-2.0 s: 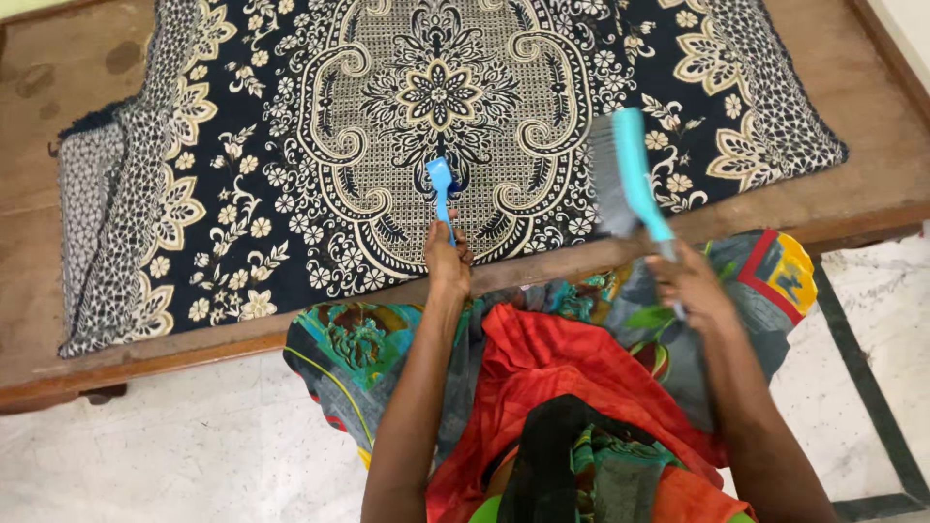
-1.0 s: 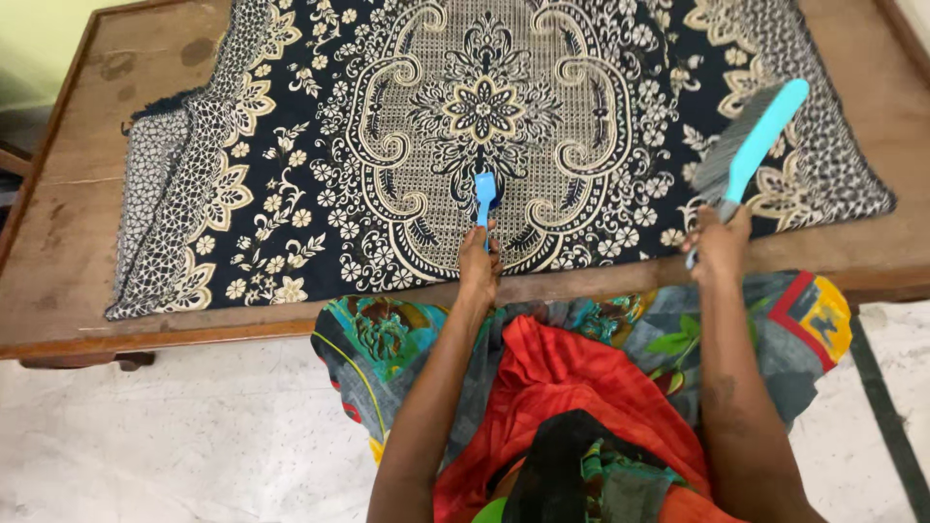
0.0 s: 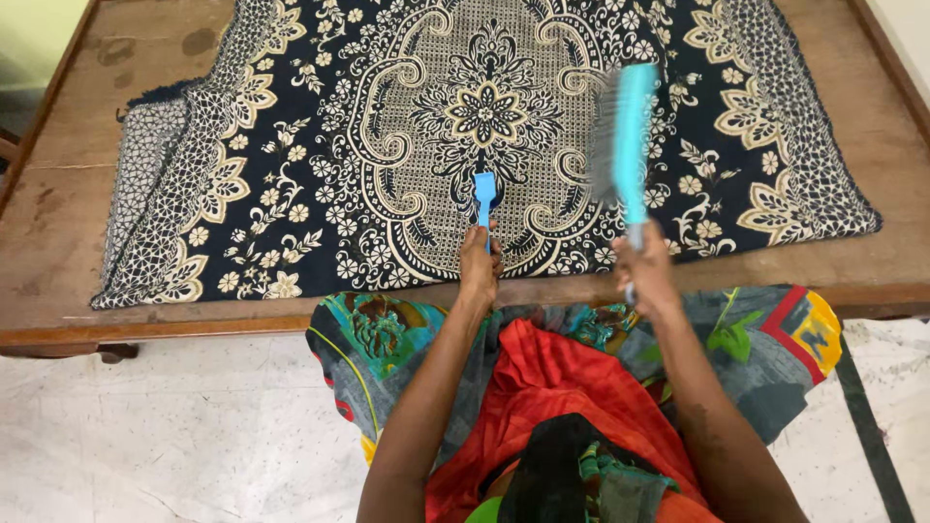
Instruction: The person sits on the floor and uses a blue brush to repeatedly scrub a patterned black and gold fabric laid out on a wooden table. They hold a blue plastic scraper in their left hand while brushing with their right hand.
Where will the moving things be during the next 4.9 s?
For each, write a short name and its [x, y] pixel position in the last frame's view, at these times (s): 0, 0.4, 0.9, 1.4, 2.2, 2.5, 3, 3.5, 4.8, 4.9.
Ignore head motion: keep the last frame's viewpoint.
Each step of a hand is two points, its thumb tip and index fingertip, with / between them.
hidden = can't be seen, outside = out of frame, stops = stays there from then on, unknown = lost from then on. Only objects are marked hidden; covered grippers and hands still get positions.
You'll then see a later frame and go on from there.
turquoise dusting brush with grey bristles: [629, 171] [589, 197] [570, 193] [718, 183] [720, 186] [584, 187] [728, 187] [532, 215] [571, 163] [540, 203]
right hand: [618, 245]/[629, 227] [603, 248]/[604, 241] [594, 256]/[596, 248] [692, 219]/[698, 223] [692, 224]/[699, 225] [592, 256]/[598, 233] [691, 226]/[702, 223] [562, 275]/[563, 255] [591, 236]/[591, 215] [572, 259]/[568, 241]

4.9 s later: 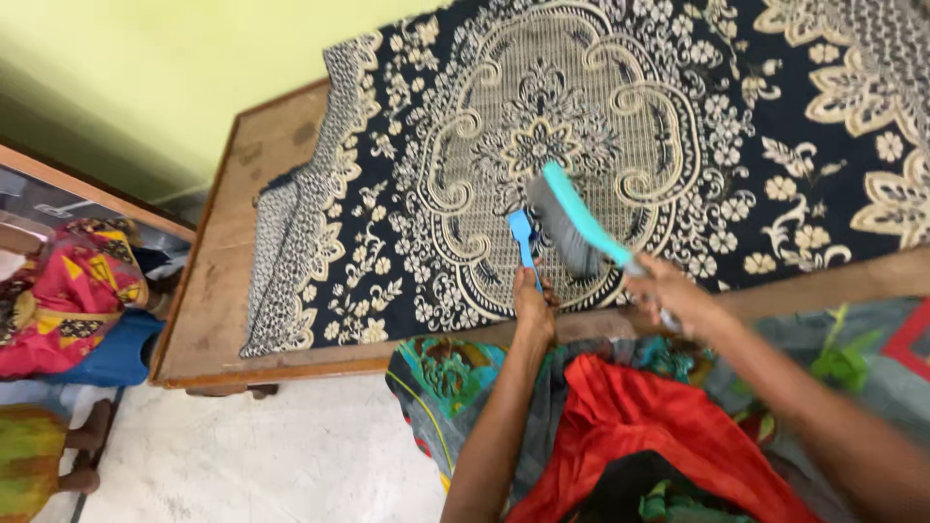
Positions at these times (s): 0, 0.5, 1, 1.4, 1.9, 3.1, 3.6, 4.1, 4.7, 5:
turquoise dusting brush with grey bristles: [586, 230] [669, 184] [657, 193] [617, 192] [718, 169] [575, 226] [759, 163] [593, 220] [574, 218] [638, 200]
right hand: [626, 283]/[621, 264] [660, 257]/[676, 236] [664, 251]/[672, 244] [634, 272]/[639, 238] [701, 238]/[714, 217] [616, 290]/[618, 258] [728, 219]/[747, 209] [628, 283]/[625, 259] [626, 287]/[625, 260] [658, 261]/[665, 246]

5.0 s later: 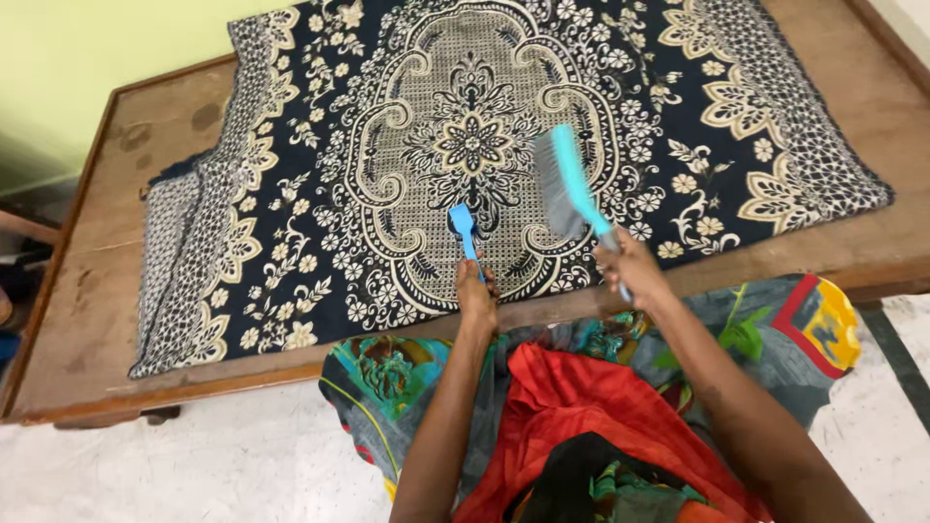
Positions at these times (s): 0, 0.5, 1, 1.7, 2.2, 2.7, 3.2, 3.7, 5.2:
turquoise dusting brush with grey bristles: [575, 195] [521, 208] [658, 166] [607, 187] [509, 228] [733, 163] [534, 212] [600, 170] [729, 165]
right hand: [594, 253]/[600, 239] [562, 279]/[564, 243] [641, 219]/[653, 208] [615, 237]/[617, 230] [558, 285]/[553, 260] [690, 209]/[709, 197] [568, 272]/[568, 251] [595, 244]/[607, 220] [697, 205]/[711, 202]

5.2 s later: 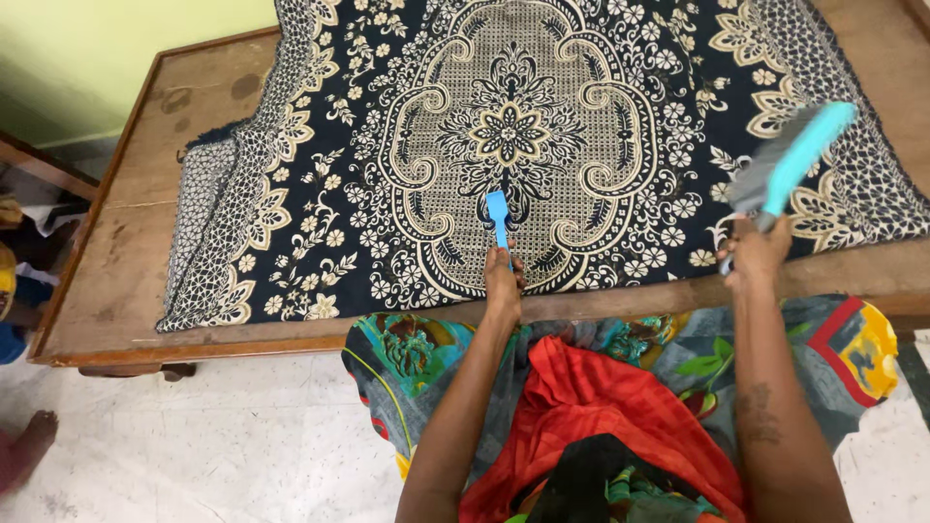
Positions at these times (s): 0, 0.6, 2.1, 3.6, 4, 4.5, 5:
turquoise dusting brush with grey bristles: [777, 176] [597, 202] [541, 215] [595, 181] [629, 186] [582, 189] [692, 176]
right hand: [738, 215]/[753, 212] [618, 257]/[617, 243] [584, 274]/[581, 249] [606, 257]/[616, 224] [638, 243]/[642, 235] [603, 258]/[606, 230] [677, 225]/[683, 217]

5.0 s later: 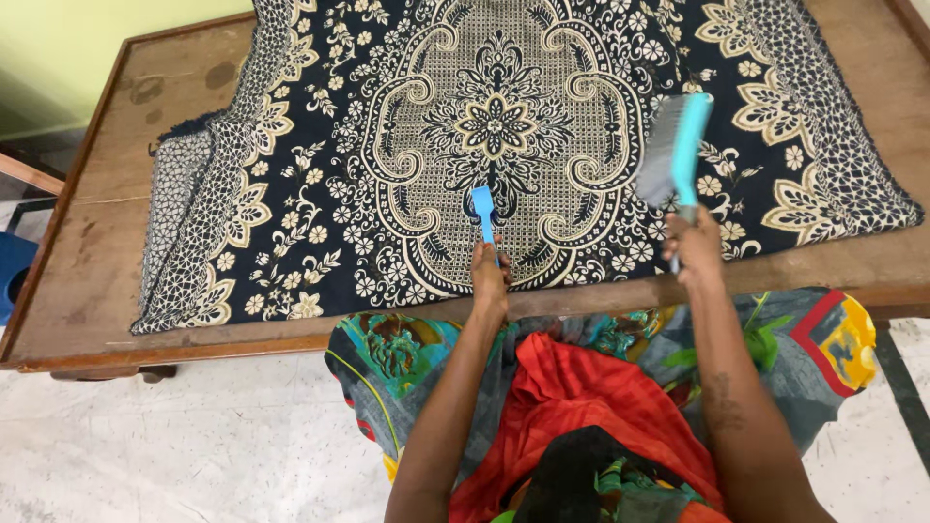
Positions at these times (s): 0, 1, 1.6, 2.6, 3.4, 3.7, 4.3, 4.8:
turquoise dusting brush with grey bristles: [680, 170] [726, 162] [588, 188] [692, 173] [669, 172] [628, 155] [688, 168] [514, 220]
right hand: [666, 220]/[671, 212] [683, 221]/[709, 199] [604, 246]/[606, 228] [669, 218]/[682, 214] [653, 226]/[661, 213] [617, 240]/[631, 216] [662, 219]/[676, 212] [550, 286]/[551, 250]

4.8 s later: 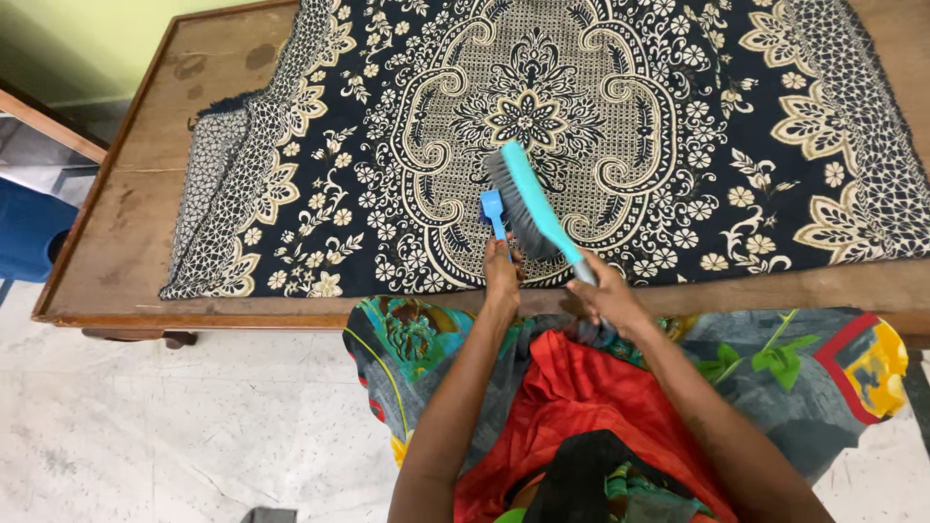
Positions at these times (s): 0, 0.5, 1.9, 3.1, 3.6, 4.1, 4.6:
turquoise dusting brush with grey bristles: [538, 216] [711, 167] [606, 193] [661, 176] [650, 186] [568, 200] [719, 180]
right hand: [569, 285]/[573, 250] [676, 239]/[696, 215] [621, 252]/[624, 235] [637, 248]/[660, 217] [651, 245]/[654, 231] [594, 272]/[600, 242] [695, 235]/[707, 219]

